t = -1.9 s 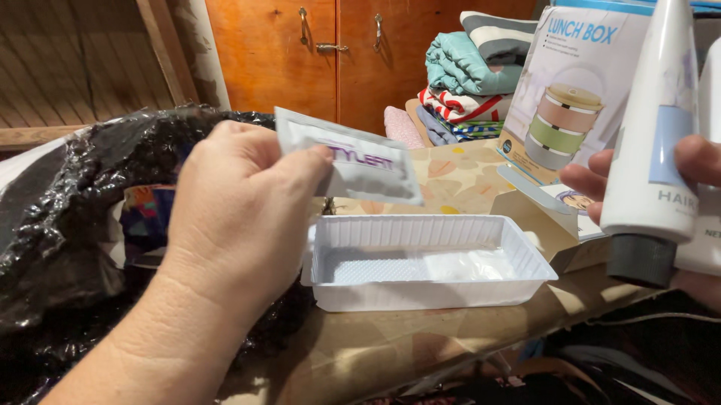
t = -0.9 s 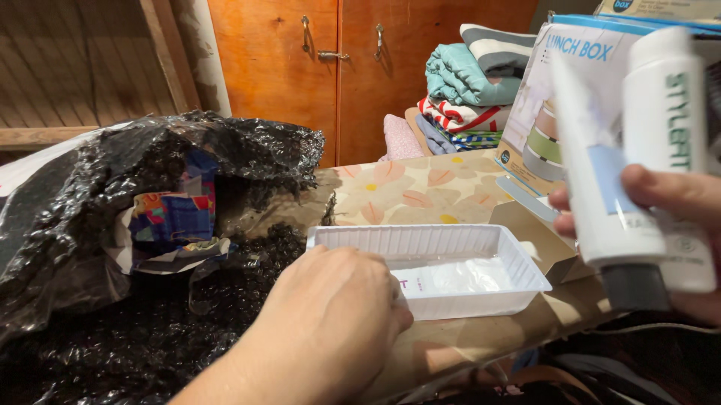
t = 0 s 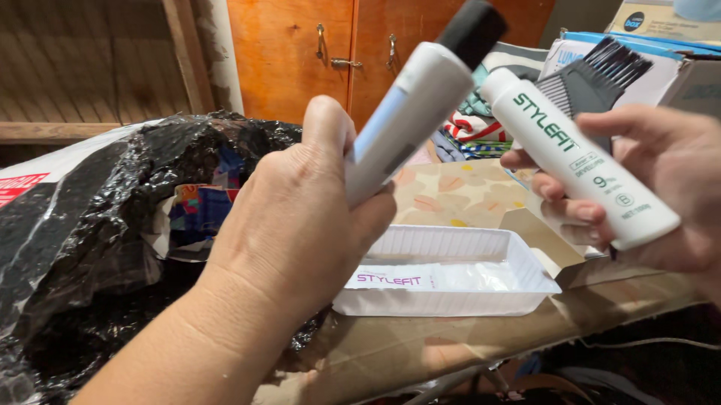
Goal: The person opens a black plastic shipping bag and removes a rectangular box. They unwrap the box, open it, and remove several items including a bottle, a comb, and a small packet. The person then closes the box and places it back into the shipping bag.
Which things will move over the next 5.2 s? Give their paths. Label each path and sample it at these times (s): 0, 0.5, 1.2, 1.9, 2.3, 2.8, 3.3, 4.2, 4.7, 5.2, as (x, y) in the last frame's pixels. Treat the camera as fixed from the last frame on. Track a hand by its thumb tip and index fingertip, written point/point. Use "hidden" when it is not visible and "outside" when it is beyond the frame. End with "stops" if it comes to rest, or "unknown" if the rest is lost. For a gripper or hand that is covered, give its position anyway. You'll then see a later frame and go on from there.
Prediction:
hair color tube with black cap: (403, 113) (443, 237) (458, 283) (407, 76) (256, 64) (225, 61) (228, 58) (456, 179) (453, 281) (429, 295)
white developer bottle: (577, 160) (609, 131) (548, 187) (572, 162) (362, 135) (332, 132) (330, 137) (631, 104) (567, 173) (492, 224)
black tint brush with comb: (586, 92) (641, 64) (583, 129) (607, 59) (479, 198) (410, 274) (403, 275) (382, 280) stops
white plastic tray: (442, 273) (442, 273) (442, 273) (442, 273) (442, 273) (442, 273) (442, 273) (442, 273) (442, 273) (430, 285)
left hand: (392, 194)/(348, 150) (455, 284)/(408, 228) (442, 306)/(428, 278) (485, 94)/(452, 110) (353, 59)/(347, 64) (327, 56)/(318, 61) (334, 63)/(322, 70) (479, 225)/(429, 183) (441, 342)/(409, 282) (441, 326)/(387, 288)
right hand: (588, 125)/(524, 160) (623, 80)/(537, 133) (545, 199)/(503, 182) (596, 90)/(515, 159) (458, 181)/(446, 187) (442, 274)/(434, 255) (447, 285)/(438, 268) (607, 137)/(585, 112) (543, 189)/(527, 180) (475, 249)/(472, 241)

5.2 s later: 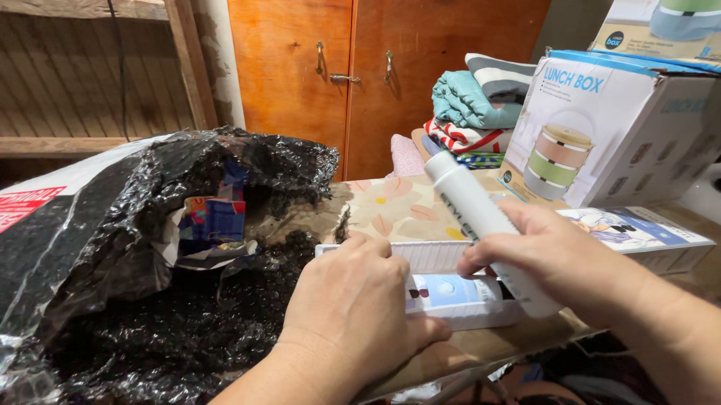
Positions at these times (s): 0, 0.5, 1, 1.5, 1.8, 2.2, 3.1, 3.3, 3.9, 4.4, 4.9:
white developer bottle: (490, 231) (481, 180) (424, 247) (461, 159) (443, 193) (427, 255) (410, 257) (417, 228) (452, 222) (425, 263) (422, 261)
white plastic tray: (430, 288) (425, 292) (414, 302) (431, 315) (431, 315) (431, 315) (431, 315) (431, 315) (431, 315) (441, 314) (435, 315)
left hand: (442, 329)/(390, 292) (396, 327)/(372, 311) (378, 325)/(363, 316) (426, 276)/(380, 240) (415, 249)/(406, 192) (377, 275)/(376, 264) (384, 265)/(357, 247) (404, 245)/(394, 220) (380, 237)/(403, 192) (425, 294)/(396, 284) (419, 331)/(384, 235)
right hand: (474, 254)/(471, 247) (463, 215)/(457, 192) (416, 276)/(388, 230) (470, 150)/(447, 131) (488, 176)/(480, 133) (481, 268)/(474, 255) (456, 271)/(435, 236) (431, 273)/(416, 211) (496, 218)/(487, 196) (461, 282)/(447, 252) (463, 299)/(453, 244)

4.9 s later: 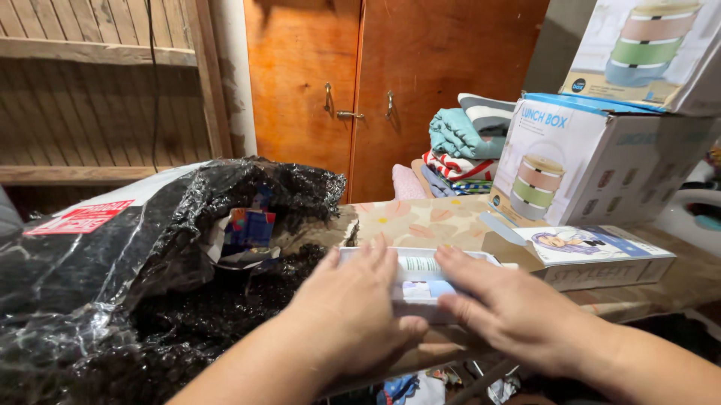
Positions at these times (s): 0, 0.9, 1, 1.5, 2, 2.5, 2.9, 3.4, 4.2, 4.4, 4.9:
hair color tube with black cap: (422, 290) (433, 261) (433, 250) (432, 271) (473, 302) (441, 262) (431, 240) (459, 261) (451, 266) (452, 264) (461, 261)
white developer bottle: (417, 267) (427, 246) (430, 236) (424, 247) (447, 276) (428, 238) (407, 224) (440, 243) (435, 241) (436, 240) (444, 236)
white plastic tray: (422, 291) (427, 267) (429, 253) (425, 266) (440, 301) (424, 263) (406, 248) (441, 270) (437, 266) (439, 263) (444, 259)
hair color carton: (586, 253) (586, 253) (586, 253) (586, 253) (586, 253) (557, 248) (546, 246) (560, 237) (555, 241) (557, 242) (560, 248)
left hand: (415, 327)/(384, 244) (400, 187)/(351, 159) (372, 156)/(320, 158) (397, 237)/(387, 230) (441, 300)/(430, 266) (406, 271)/(392, 232) (386, 255)/(378, 225) (410, 262)/(407, 239) (431, 277)/(396, 237) (423, 272)/(391, 233) (434, 269)/(407, 225)
right hand: (454, 299)/(444, 252) (451, 301)/(426, 231) (453, 294)/(429, 224) (453, 309)/(424, 233) (505, 336)/(450, 256) (489, 275)/(439, 202) (530, 258)/(509, 210) (549, 200)/(531, 215) (526, 196)/(505, 215) (522, 198)/(502, 219) (547, 194)/(517, 221)

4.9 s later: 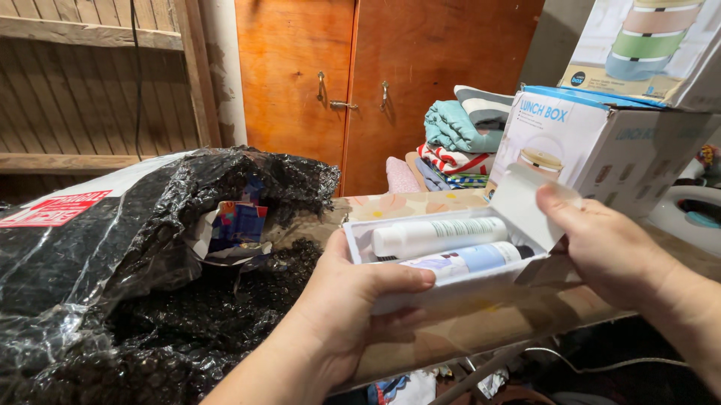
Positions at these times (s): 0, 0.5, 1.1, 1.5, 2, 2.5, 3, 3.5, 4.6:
hair color tube with black cap: (460, 262) (459, 272) (444, 298) (449, 292) (458, 290) (458, 296) (462, 289) hidden hidden
white developer bottle: (442, 235) (436, 249) (427, 275) (432, 270) (447, 267) (445, 272) (450, 270) hidden hidden
white plastic tray: (445, 263) (439, 274) (435, 298) (444, 291) (449, 286) (448, 287) (453, 286) (469, 303) hidden
hair color carton: (558, 247) (555, 256) (545, 269) (548, 259) (553, 264) (540, 264) (545, 273) (550, 272) (525, 268)
left hand: (431, 269)/(403, 223) (423, 278)/(391, 243) (398, 348)/(366, 263) (409, 338)/(375, 255) (432, 331)/(389, 234) (451, 323)/(403, 257) (436, 291)/(430, 282) (466, 301)/(464, 283) (459, 320)/(450, 312)
right hand: (544, 193)/(514, 219) (513, 213)/(497, 245) (496, 231)/(482, 233) (509, 257)/(511, 271) (504, 253)/(519, 281) (483, 262)/(497, 290) (485, 239)/(473, 270) (476, 241)/(465, 272) (578, 216)/(560, 219)

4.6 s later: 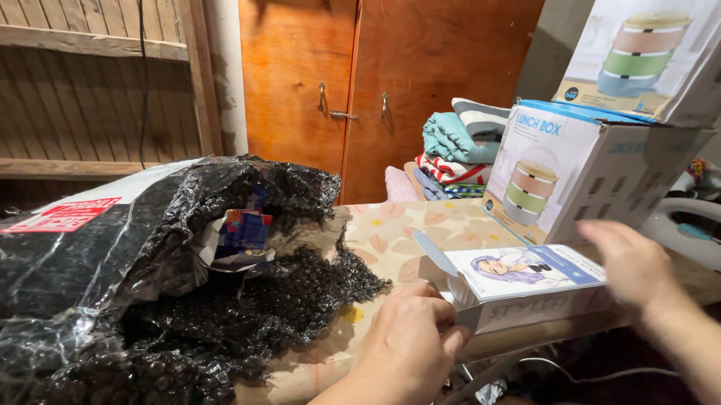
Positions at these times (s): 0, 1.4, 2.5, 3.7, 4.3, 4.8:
hair color carton: (527, 283) (482, 210) (473, 212) (478, 209) stops
left hand: (461, 334)/(451, 326) (531, 124)/(454, 83) (449, 116)/(434, 108) (483, 96)/(494, 98) (480, 110)/(493, 107) (498, 132)/(503, 107)
right hand: (577, 230)/(559, 233) (484, 201)/(538, 127) (538, 126)/(513, 133) (546, 114)/(541, 107) (541, 123)/(534, 114) (568, 120)/(541, 123)

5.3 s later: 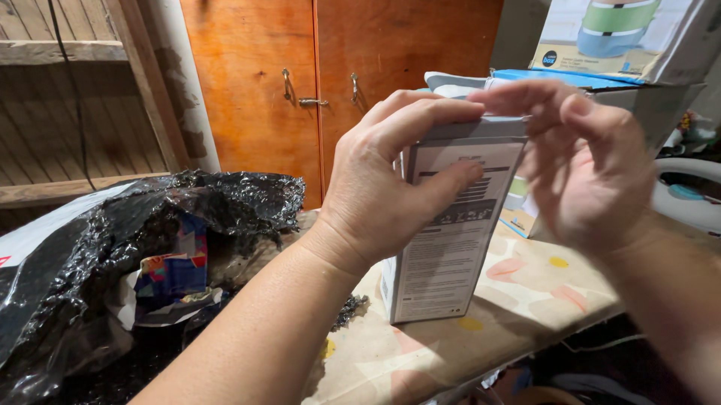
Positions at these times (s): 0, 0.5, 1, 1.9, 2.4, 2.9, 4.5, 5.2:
hair color carton: (448, 223) (446, 233) (448, 224) (470, 208) (446, 206) (445, 252) (508, 193) (508, 193)
black plastic shipping bag: (113, 292) (113, 292) (113, 292) (113, 292) (113, 292) (113, 292) (113, 292) (190, 286)
left hand: (474, 173)/(477, 109) (475, 170)/(467, 133) (466, 144)/(450, 112) (404, 180)/(351, 158) (384, 129)/(366, 144) (464, 271)/(400, 237) (20, 163)/outside (175, 273)/(166, 264)
right hand: (568, 101)/(501, 99) (486, 161)/(479, 134) (505, 131)/(474, 111) (524, 198)/(487, 211) (546, 209)/(477, 245) (455, 331)/(496, 241) (370, 204)/(377, 223) (215, 212)/(194, 244)

